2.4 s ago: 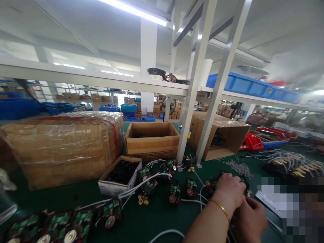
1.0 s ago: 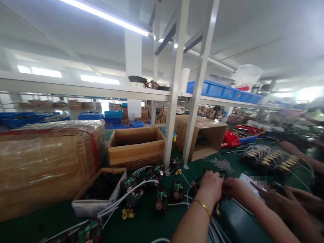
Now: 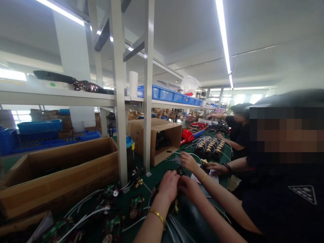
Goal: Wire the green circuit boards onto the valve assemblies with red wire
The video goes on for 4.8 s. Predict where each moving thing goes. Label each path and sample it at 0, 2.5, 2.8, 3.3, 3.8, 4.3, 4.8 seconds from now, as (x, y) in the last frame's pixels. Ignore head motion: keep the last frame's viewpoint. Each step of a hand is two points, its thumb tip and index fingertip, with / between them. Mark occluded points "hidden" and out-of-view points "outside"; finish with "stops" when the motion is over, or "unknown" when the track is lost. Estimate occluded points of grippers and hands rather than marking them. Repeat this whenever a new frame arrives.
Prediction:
left hand: (179, 182)/(181, 184) (178, 182)/(181, 183) (178, 182)/(182, 183) (179, 182)/(182, 183) (153, 222)/(154, 201) unknown

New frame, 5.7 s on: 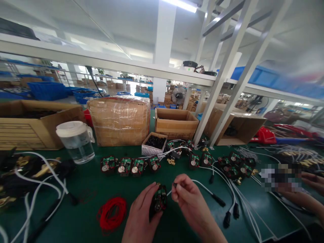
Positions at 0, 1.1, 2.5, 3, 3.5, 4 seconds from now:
black valve assembly with green board and white cable: (159, 200) (160, 200) (159, 197) (170, 187) (185, 164) (187, 165)
small black plastic part: (175, 185) (172, 196) hidden hidden hidden hidden
left hand: (153, 209)/(159, 187) (153, 209)/(159, 187) (151, 207)/(159, 187) (161, 194)/(170, 177) (180, 169)/(188, 157) (60, 239)/(63, 223)
right hand: (176, 185)/(176, 182) (173, 196)/(171, 194) (165, 197)/(164, 203) (205, 182)/(198, 181) (200, 189)/(194, 180) (181, 201)/(178, 195)

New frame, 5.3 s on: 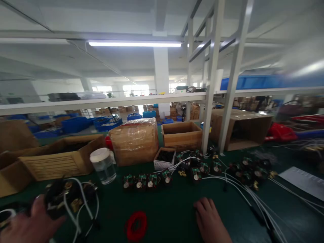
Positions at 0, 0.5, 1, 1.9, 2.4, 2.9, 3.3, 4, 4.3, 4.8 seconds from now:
black valve assembly with green board and white cable: hidden hidden (154, 220) (177, 216) (178, 217) (175, 214) stops
bundle of red wires: (136, 226) (136, 226) (136, 226) (136, 226) (136, 226) (136, 226) (137, 226) (133, 227) (135, 231) (132, 234)
right hand: (199, 213)/(192, 209) (201, 214)/(194, 212) (273, 196)/(273, 214) (194, 215)/(187, 213) (193, 215)/(185, 211) (197, 208)/(191, 200) (196, 208)/(190, 202) (196, 206)/(190, 201) (160, 209)/(154, 205) (154, 238)/(148, 236)

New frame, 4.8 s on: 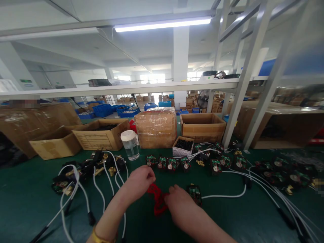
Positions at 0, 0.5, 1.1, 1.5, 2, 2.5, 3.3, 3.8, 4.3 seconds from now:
bundle of red wires: (158, 200) (155, 199) (154, 200) (157, 199) (153, 196) (152, 197) (152, 197) (154, 195) (157, 193)
left hand: (150, 175)/(151, 178) (146, 182)/(146, 185) (142, 184)/(145, 178) (161, 212)/(162, 208) (147, 189)/(146, 191) (143, 194)/(149, 194) unknown
right hand: (175, 209)/(169, 206) (170, 191)/(167, 189) (164, 185)/(163, 183) (176, 179)/(173, 184) (178, 183)/(175, 187) (165, 191)/(161, 192) (151, 188)/(151, 189) unknown

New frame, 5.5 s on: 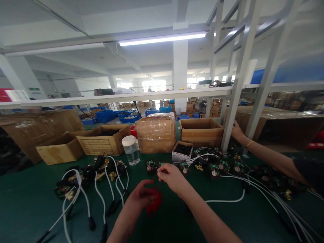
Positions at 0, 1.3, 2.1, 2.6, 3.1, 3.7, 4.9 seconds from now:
single short red wire: hidden (167, 186) (190, 191) (198, 215) (198, 220) (195, 198) (192, 192)
left hand: (156, 198)/(153, 186) (154, 197)/(156, 191) (172, 185)/(192, 192) (182, 208)/(198, 215) (197, 218)/(198, 216) (190, 201)/(192, 202) (186, 191)/(188, 194)
right hand: (160, 173)/(159, 176) (174, 178)/(173, 180) (194, 185)/(190, 188) (202, 218)/(200, 220) (205, 220)/(203, 224) (202, 200)/(201, 201) (197, 192)/(197, 196)

